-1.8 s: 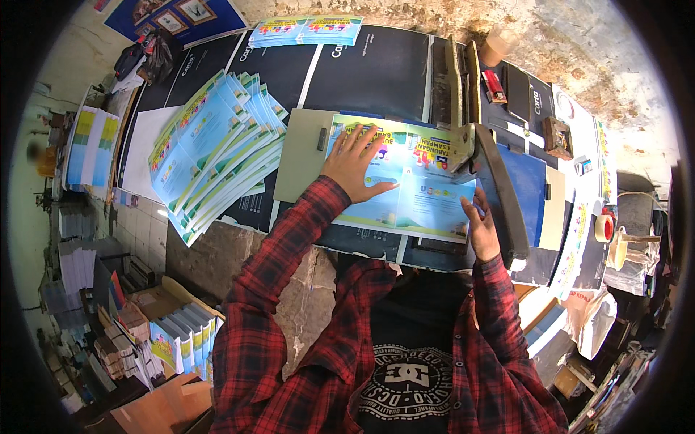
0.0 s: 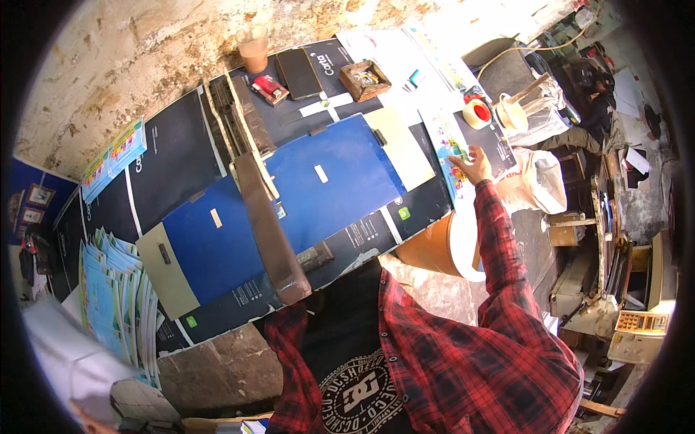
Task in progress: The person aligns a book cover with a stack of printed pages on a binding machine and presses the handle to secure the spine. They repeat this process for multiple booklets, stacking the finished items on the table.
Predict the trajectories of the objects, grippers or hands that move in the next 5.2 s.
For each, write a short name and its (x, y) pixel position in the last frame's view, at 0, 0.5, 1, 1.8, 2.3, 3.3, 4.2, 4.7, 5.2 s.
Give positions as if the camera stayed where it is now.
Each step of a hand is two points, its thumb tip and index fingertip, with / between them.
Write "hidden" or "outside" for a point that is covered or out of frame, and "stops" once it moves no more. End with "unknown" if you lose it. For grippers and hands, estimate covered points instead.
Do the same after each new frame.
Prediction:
light blue printed booklet: (447, 150) (449, 153) (446, 158) (304, 203) (322, 193) (329, 188) (305, 202) (293, 210) (305, 199)
binding stapler's long brown handle: (269, 228) (269, 228) (269, 228) (269, 228) (269, 228) (269, 228) (269, 228) (277, 202) (325, 184)
right hand: (449, 158)/(469, 148) (439, 160)/(469, 155) (469, 170)/(482, 167) (297, 203)/(297, 169) (310, 194)/(317, 162) (290, 197)/(300, 163) (306, 146)/(319, 102) (271, 261)/(273, 202) (374, 161)/(393, 130)

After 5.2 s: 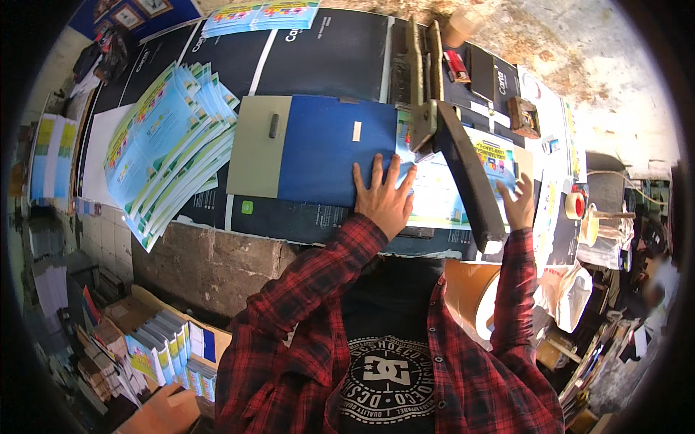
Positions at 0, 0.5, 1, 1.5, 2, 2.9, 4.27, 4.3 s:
light blue printed booklet: (456, 174) (428, 166) (423, 166) (422, 171) (424, 170) (386, 165) (377, 164) (381, 163)
binding stapler's long brown handle: (470, 176) (470, 176) (470, 176) (447, 151) (462, 175) (462, 175) (462, 167) (467, 175)
left hand: (411, 195)/(413, 165) (381, 187)/(380, 159) (400, 193)/(395, 162) (401, 198)/(398, 165) (379, 170)/(356, 145) (310, 149)/(309, 151) (392, 187)/(380, 157) (393, 184)/(381, 155)
right hand: (496, 182)/(521, 168) (471, 182)/(500, 158) (482, 151)/(498, 122) (387, 206)/(414, 159) (453, 190)/(473, 162) (401, 185)/(427, 160) (439, 175)/(436, 128) (466, 150)/(450, 116)

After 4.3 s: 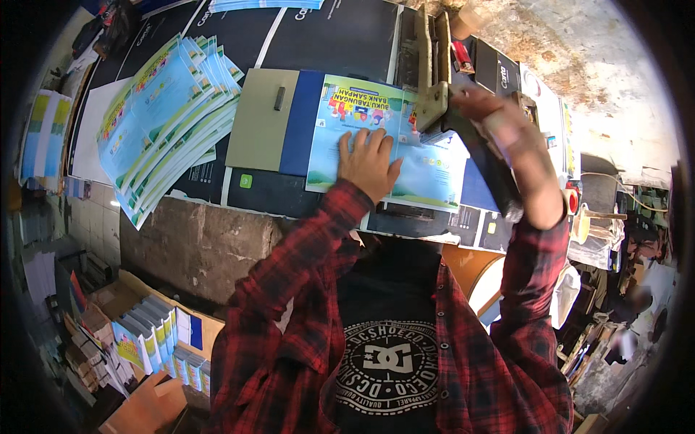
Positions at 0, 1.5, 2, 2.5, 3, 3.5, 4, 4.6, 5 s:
light blue printed booklet: (391, 142) (361, 129) (355, 185) (84, 98) (146, 109) stops
light blue printed booklet: hidden hidden hidden (533, 214) (528, 213) (500, 235) (429, 171) (427, 169) (429, 165)
binding stapler's long brown handle: (484, 154) (451, 144) (486, 157) stops
left hand: (398, 167)/(388, 137) (370, 142)/(357, 89) (305, 231)/(337, 205) (78, 153)/(71, 131) (349, 270)/(375, 231) (491, 258)/(510, 190) (378, 167)/(387, 164) (348, 144)/(343, 141) (349, 139)/(345, 137)
right hand: (488, 128)/(469, 99) (368, 216)/(382, 153) (604, 122)/(596, 89) (531, 223)/(545, 231) (525, 215)/(537, 226) (537, 266)/(546, 261) (458, 147)/(470, 124) (463, 166)/(482, 150) (459, 163)/(480, 145)

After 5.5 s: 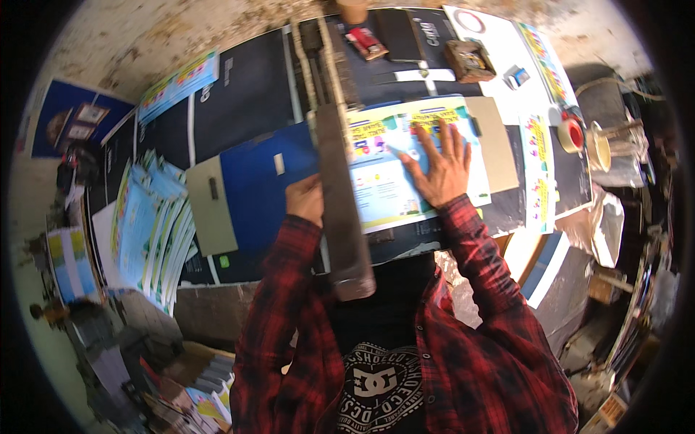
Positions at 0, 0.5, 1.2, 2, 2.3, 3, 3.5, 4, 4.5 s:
light blue printed booklet: (407, 163) (391, 168) (375, 173) (362, 169) (337, 183) (337, 186) (301, 196) (302, 193) (305, 191)
binding stapler's long brown handle: (342, 201) (342, 201) (341, 167) (377, 173) stops
left hand: (325, 174)/(331, 173) (362, 200)/(342, 172) (365, 200)/(342, 171) (330, 203)/(319, 177) (331, 202)/(319, 176) (329, 200)/(311, 178) (258, 187)/(260, 189) (264, 180)/(266, 183) (336, 206)/(307, 179)
right hand: (403, 158)/(420, 128) (417, 153)/(430, 119) (322, 241)/(317, 171) (436, 159)/(460, 131) (362, 103)/(407, 5) (403, 97)/(397, 78) (353, 197)/(370, 158) (365, 198)/(378, 157) (376, 186)/(382, 149)

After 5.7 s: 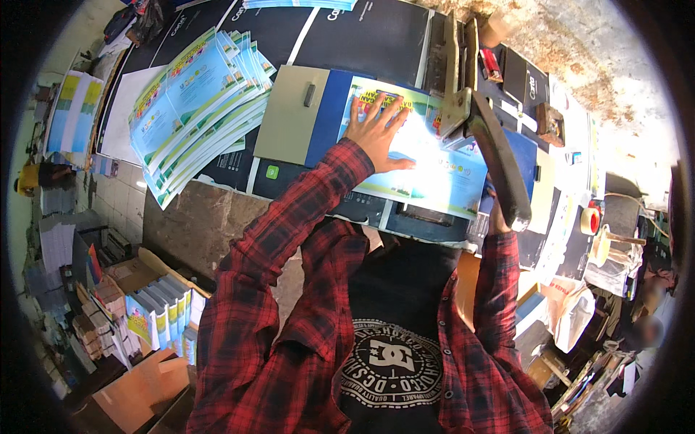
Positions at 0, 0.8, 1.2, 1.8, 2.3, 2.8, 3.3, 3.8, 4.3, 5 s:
light blue printed booklet: (413, 149) (385, 140) (386, 141) (220, 170) (190, 79) (172, 94) stops
light blue printed booklet: (559, 239) (559, 239) (559, 239) (559, 239) (554, 241) (577, 225) (543, 205) (532, 204) (491, 250) (443, 173)
binding stapler's long brown handle: (501, 159) (501, 159) (473, 147) (500, 162) stops
left hand: (409, 169)/(403, 110) (378, 156)/(365, 95) (381, 163)/(370, 99) (170, 188)/(173, 162) (153, 131)/(154, 110) (482, 271)/(503, 242) (421, 266)/(432, 238) (419, 274)/(433, 247) (478, 268)/(499, 212) (392, 163)/(394, 154)
right hand: (492, 179)/(499, 162) (520, 98)/(533, 60) (415, 179)/(459, 130) (589, 214)/(580, 216) (546, 233)/(552, 245) (564, 252)/(569, 254) (539, 236)/(563, 214) (514, 251)/(563, 217) (507, 271)/(524, 267) (464, 165)/(487, 140)

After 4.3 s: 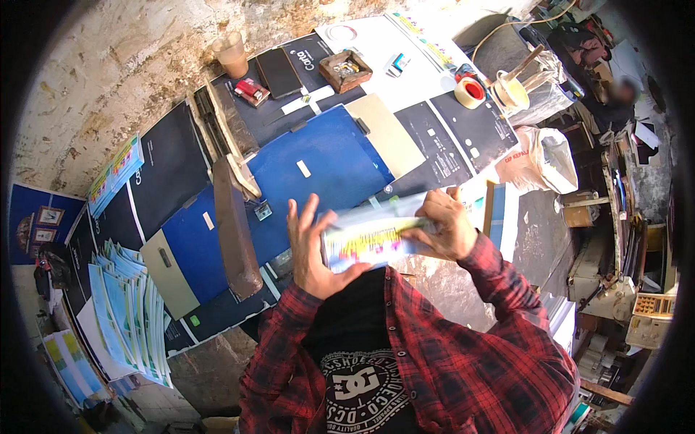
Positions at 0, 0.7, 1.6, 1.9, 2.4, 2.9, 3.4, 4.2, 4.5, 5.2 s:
light blue printed booklet: (375, 235) (288, 215) (312, 188) (307, 190) (304, 193) (308, 189) (311, 186) (315, 181) (311, 176) (298, 182)
binding stapler's long brown handle: (236, 228) (236, 228) (236, 228) (236, 228) (236, 228) (236, 228) (236, 228) (236, 228) (236, 228) (232, 214)
left hand: (369, 266)/(331, 214) (246, 249)/(245, 239) (232, 219)/(237, 220) (232, 222)/(238, 224) (231, 222)/(234, 229) (232, 221)/(235, 226) (239, 220)/(239, 224) (287, 235)/(259, 214) (287, 230)/(258, 213) (292, 224)/(261, 209)
right hand: (409, 234)/(421, 216) (284, 202)/(281, 164) (305, 182)/(318, 149) (296, 186)/(308, 152) (284, 193)/(294, 159) (286, 192)/(296, 157) (280, 190)/(288, 157) (308, 175)/(304, 149) (313, 170)/(308, 146) (233, 238)/(214, 196)

